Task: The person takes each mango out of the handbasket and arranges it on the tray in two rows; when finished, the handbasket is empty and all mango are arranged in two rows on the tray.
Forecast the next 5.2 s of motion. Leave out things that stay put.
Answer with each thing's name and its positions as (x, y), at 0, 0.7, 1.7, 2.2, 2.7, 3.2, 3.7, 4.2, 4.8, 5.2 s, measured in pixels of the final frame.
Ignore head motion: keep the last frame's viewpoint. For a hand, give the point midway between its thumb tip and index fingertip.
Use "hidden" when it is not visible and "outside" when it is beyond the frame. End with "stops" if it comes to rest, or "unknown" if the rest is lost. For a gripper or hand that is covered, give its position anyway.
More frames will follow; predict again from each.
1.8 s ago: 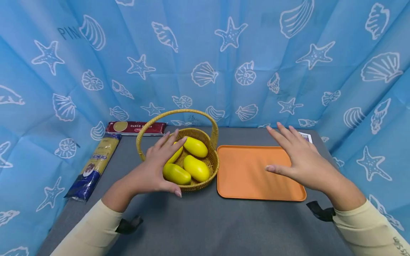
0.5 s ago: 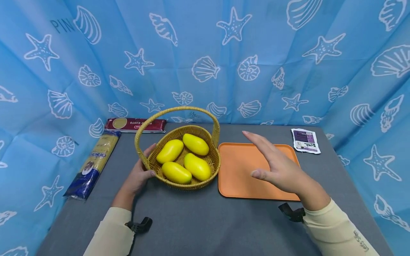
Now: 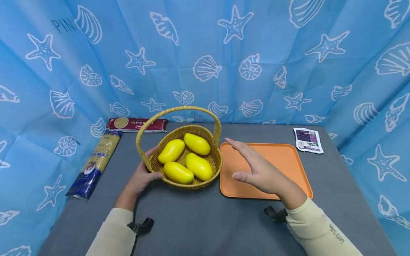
yellow mango: (199, 166) (199, 166) (193, 160) (196, 156) (208, 154) (226, 144) (238, 138) (242, 143) (245, 154) (245, 155)
right hand: (232, 154) (199, 157) (196, 162) (201, 157) (213, 156) (232, 147) (243, 140) (247, 143) (250, 150) (250, 150)

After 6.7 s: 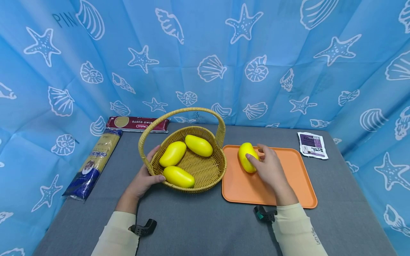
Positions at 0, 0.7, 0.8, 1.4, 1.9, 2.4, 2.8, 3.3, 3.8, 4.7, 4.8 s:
yellow mango: (179, 177) (179, 177) (179, 177) (179, 177) (179, 177) (179, 177) (178, 176) (179, 177) (177, 174) (192, 160) (196, 161)
right hand: (256, 149) (261, 138) (260, 139) (243, 146) (216, 156) (181, 162) (178, 173) (182, 177) (179, 174) (198, 158) (201, 158)

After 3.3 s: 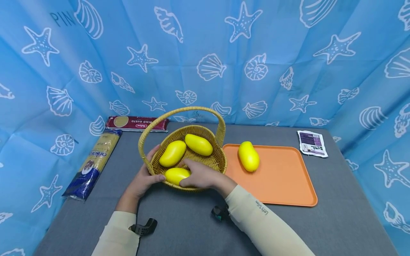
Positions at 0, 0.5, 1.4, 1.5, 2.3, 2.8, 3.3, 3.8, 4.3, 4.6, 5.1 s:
yellow mango: (179, 176) (177, 174) (193, 160) (196, 160) (229, 155) (256, 149) (270, 148) (273, 155) stops
right hand: (182, 176) (179, 173) (198, 157) (201, 157) (237, 151) (265, 144) (280, 142) (281, 148) stops

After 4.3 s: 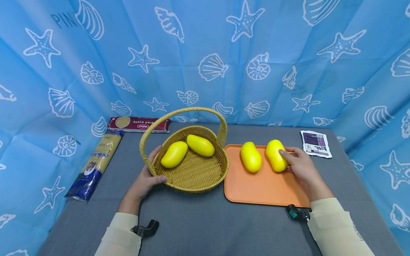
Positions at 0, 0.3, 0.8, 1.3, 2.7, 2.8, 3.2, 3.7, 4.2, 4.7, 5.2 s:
right hand: (286, 149) (286, 149) (286, 149) (287, 150) (294, 133) (290, 133) (285, 132) (253, 143) (219, 150) (201, 148) (199, 143)

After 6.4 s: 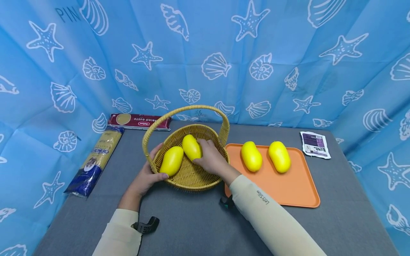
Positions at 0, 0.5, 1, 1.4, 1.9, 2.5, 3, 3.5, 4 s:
yellow mango: (192, 148) (190, 146) (189, 145) (194, 153) (209, 157) (225, 164) (237, 169) (243, 176) (247, 181)
right hand: (199, 149) (197, 148) (197, 148) (202, 156) (216, 161) (233, 169) (245, 173) (251, 179) (253, 183)

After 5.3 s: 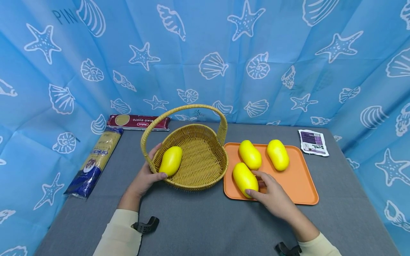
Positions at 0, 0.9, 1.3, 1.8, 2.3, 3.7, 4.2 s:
right hand: (252, 180) (251, 181) (253, 181) (257, 177) (262, 162) (209, 150) (194, 143)

